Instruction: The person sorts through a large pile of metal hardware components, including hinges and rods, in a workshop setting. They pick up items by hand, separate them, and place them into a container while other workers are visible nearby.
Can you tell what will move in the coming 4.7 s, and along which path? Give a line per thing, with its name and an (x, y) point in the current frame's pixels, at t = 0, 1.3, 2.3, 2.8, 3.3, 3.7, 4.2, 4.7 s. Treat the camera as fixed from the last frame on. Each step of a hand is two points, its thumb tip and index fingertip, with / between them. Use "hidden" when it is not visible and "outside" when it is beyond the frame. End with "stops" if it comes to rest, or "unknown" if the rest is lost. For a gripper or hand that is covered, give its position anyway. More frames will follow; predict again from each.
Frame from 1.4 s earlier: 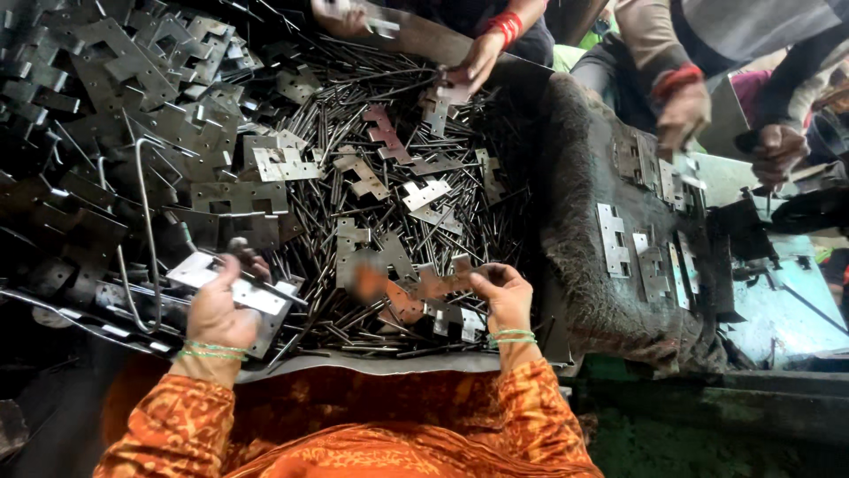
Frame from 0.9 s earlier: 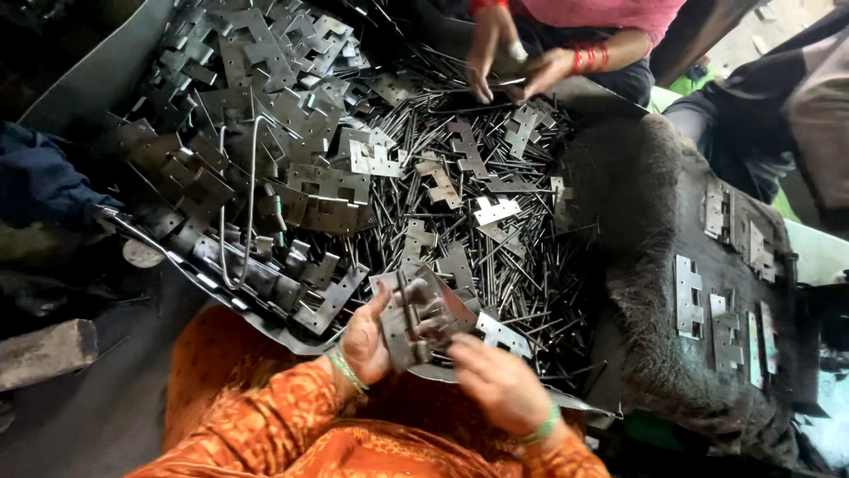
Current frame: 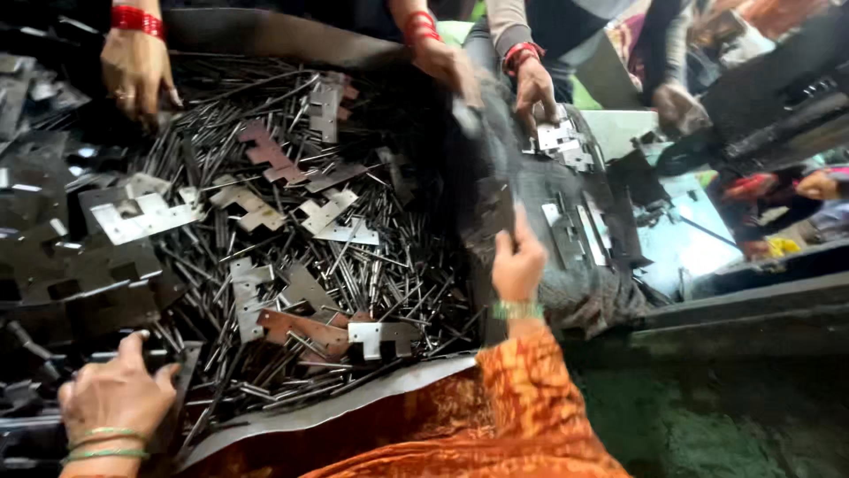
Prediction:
grey hinge leaf: (175, 385) (191, 389) (266, 397) (315, 332) (549, 215) stops
shiny notched hinge leaf: (382, 339) (430, 283) (289, 362) (313, 329) (551, 215) (549, 224) stops
grey hinge leaf: hidden hidden hidden hidden (208, 364) (219, 346) (262, 357) (230, 330)
rusty notched hinge leaf: hidden hidden hidden hidden hidden (340, 324) (396, 253) (377, 286)
left hand: (185, 365)/(144, 338) (263, 345)/(268, 312) (241, 333)/(301, 322) (303, 352)/(305, 335) (208, 392)/(194, 356) (199, 350)/(212, 318) (255, 362)/(254, 354) (237, 308)/(250, 292)
right hand: (503, 238)/(515, 207) (444, 265)/(438, 266) (369, 351)/(347, 360) (366, 334)/(350, 302) (546, 221)/(553, 189) (332, 298)/(345, 270) (394, 255)/(391, 237) (377, 301)/(378, 260)

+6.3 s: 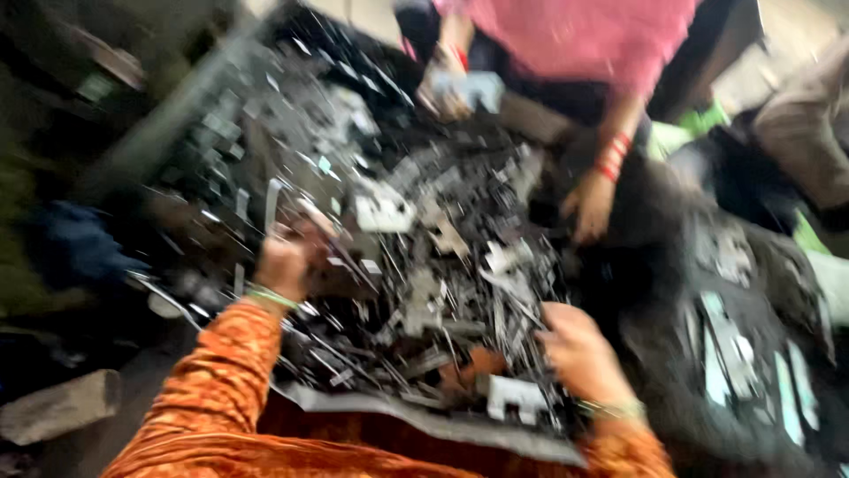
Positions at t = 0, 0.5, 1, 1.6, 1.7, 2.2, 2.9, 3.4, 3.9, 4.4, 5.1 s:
grey hinge leaf: (302, 228) (402, 336) (358, 327) (335, 310) (378, 335) (447, 313) (737, 360) hidden hidden hidden hidden
silver notched hinge leaf: (516, 398) (502, 397) (491, 396) (524, 369) (510, 356) (443, 312) (742, 360) hidden hidden hidden hidden
grey hinge leaf: hidden hidden hidden hidden hidden hidden hidden (321, 293) (378, 300) (336, 271) (417, 369)
dark notched hinge leaf: hidden hidden hidden hidden hidden hidden hidden hidden (466, 325) (508, 420) (418, 367)
left hand: (332, 251)/(330, 244) (398, 336)/(398, 321) (381, 321)/(384, 316) (347, 298)/(352, 290) (383, 320)/(396, 310) (431, 335)/(430, 298) (351, 293)/(363, 277) (319, 296)/(330, 275) (401, 296)/(398, 292) (342, 277)/(344, 271) (392, 324)/(429, 332)
right hand: (550, 342)/(552, 319) (463, 391)/(467, 342) (493, 380)/(487, 356) (548, 337)/(538, 323) (516, 345)/(512, 322) (466, 339)/(462, 308) (712, 371)/(721, 353) (407, 329)/(439, 310) (482, 335)/(474, 323) (531, 417)/(520, 405) (435, 399)/(424, 352)

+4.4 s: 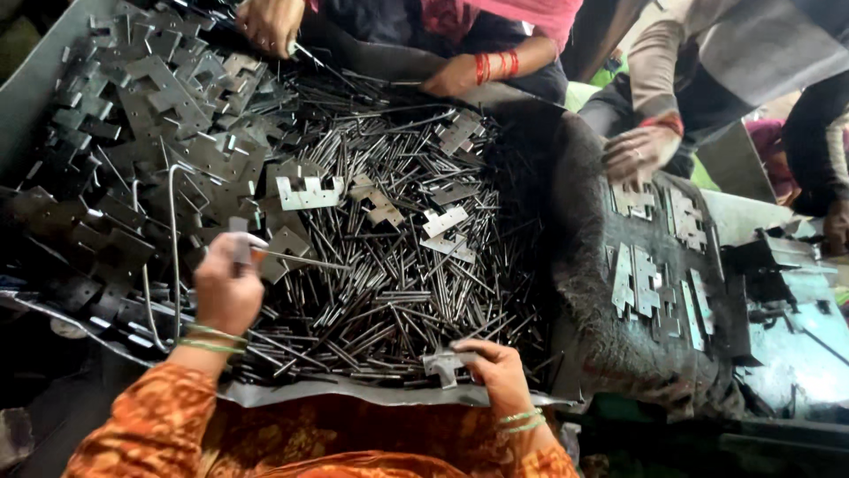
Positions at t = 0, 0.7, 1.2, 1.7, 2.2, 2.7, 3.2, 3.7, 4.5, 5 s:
grey hinge leaf: (241, 247) (353, 337) (376, 315) (651, 285) hidden hidden hidden hidden hidden hidden
dark notched hinge leaf: (448, 365) (353, 335) (378, 316) (654, 287) hidden hidden hidden hidden hidden hidden
grey hinge leaf: hidden hidden hidden hidden hidden (372, 271) (376, 309) (369, 328) (503, 348) (644, 275)
rusty notched hinge leaf: (454, 362) (454, 362) (454, 362) (454, 362) (454, 362) (442, 380) (509, 364) (466, 308) (505, 352) (646, 276)
bright silver hinge leaf: (309, 194) (309, 194) (309, 194) (309, 194) (309, 194) (309, 194) (309, 194) (309, 194) (319, 198) (319, 273)
left hand: (251, 253)/(252, 246) (318, 295)/(360, 296) (370, 325)/(380, 304) (280, 290)/(260, 241) (275, 257)/(266, 218) (375, 281)/(376, 272) (393, 304)/(390, 306) (376, 311)/(386, 292) (308, 257)/(300, 201) (305, 292)/(313, 276)
right hand: (469, 358)/(458, 349) (375, 364)/(357, 320) (387, 346)/(390, 298) (633, 308)/(653, 288) (623, 282)/(619, 267) (460, 384)/(452, 369) (518, 358)/(521, 344) (466, 319)/(471, 285) (521, 343)/(511, 319) (631, 283)/(648, 256)

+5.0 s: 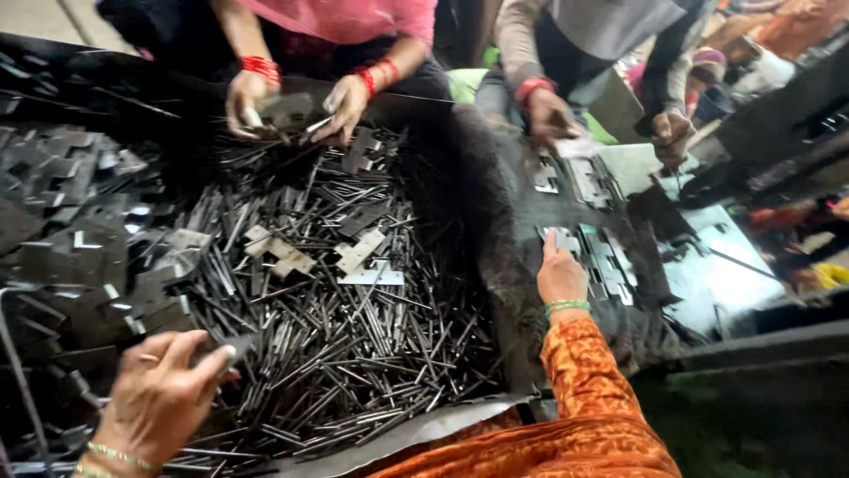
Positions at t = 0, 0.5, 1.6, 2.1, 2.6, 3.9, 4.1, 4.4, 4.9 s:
bright silver hinge leaf: (223, 352) (59, 452) (252, 396) (145, 437) (318, 391) hidden hidden hidden hidden
silver notched hinge leaf: (359, 250) (362, 247) (432, 343) (391, 347) (321, 386) hidden hidden hidden hidden
rusty notched hinge leaf: hidden hidden hidden hidden hidden (361, 375) (443, 354) (414, 365) (420, 220)
tarnished hinge leaf: hidden hidden hidden hidden hidden (226, 372) (179, 403) (246, 381) (294, 426)
left hand: (217, 375)/(221, 355) (107, 472)/(98, 408) (232, 408)/(235, 393) (150, 403)/(159, 390) (329, 401)/(325, 367) (231, 386)/(221, 357) (191, 380)/(192, 363) (257, 411)/(258, 406) (282, 424)/(289, 412)
right hand: (550, 255)/(557, 225) (340, 306)/(335, 252) (461, 312)/(459, 307) (396, 349)/(387, 333) (347, 408)/(333, 363) (387, 385)/(381, 375) (438, 352)/(434, 341) (433, 371)/(426, 361) (401, 261)/(414, 260)

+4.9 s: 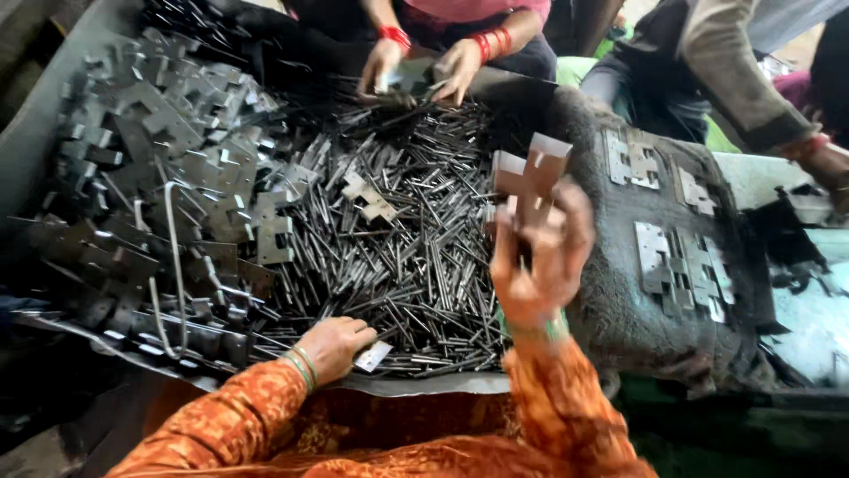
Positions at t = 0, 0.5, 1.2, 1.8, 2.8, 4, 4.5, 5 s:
U-shaped bent metal rod: (176, 266) (176, 266) (176, 266) (176, 266) (176, 266) (394, 336) (483, 299) (480, 285)
rusty notched hinge leaf: (531, 179) outside outside (546, 74) (633, 253) hidden hidden hidden
tarnished hinge leaf: (369, 355) (286, 304) (292, 325) (317, 301) (637, 256) hidden hidden hidden
left hand: (359, 350)/(367, 342) (307, 286)/(314, 283) (298, 319)/(301, 317) (285, 273)/(311, 255) (215, 314)/(177, 297) (383, 364)/(394, 343) (460, 284)/(464, 275) (466, 274)/(474, 278)
right hand: (503, 217)/(516, 216) outside outside (469, 91)/(508, 27) (630, 288)/(646, 261) (416, 360)/(403, 312) (499, 318)/(502, 282) (475, 305)/(486, 283)

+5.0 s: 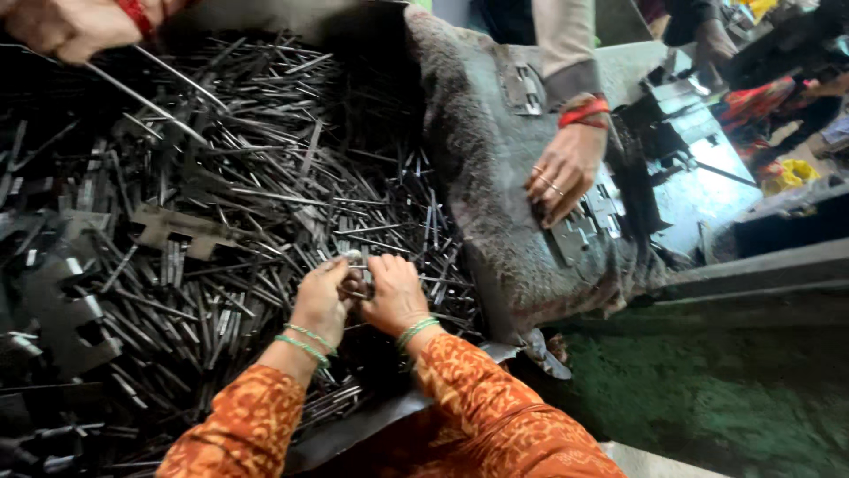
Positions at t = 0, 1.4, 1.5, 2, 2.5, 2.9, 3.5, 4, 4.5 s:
U-shaped bent metal rod: (361, 276) (96, 295) (159, 276) (337, 237) (241, 275) (154, 308) (259, 298) (265, 292) (113, 353)
left hand: (343, 262)/(354, 264) outside/(9, 360) (41, 363)/(54, 321) (311, 227)/(317, 219) (174, 328)/(165, 305) (60, 398)/(59, 374) (115, 382)/(130, 322) (228, 309)/(213, 282) (17, 464)/(6, 447)
right hand: (364, 294)/(369, 267) (15, 407)/outside (118, 338)/(96, 310) (333, 242)/(339, 225) (223, 312)/(210, 281) (135, 383)/(101, 353) (207, 342)/(216, 324) (235, 306)/(248, 289) (69, 416)/(27, 377)

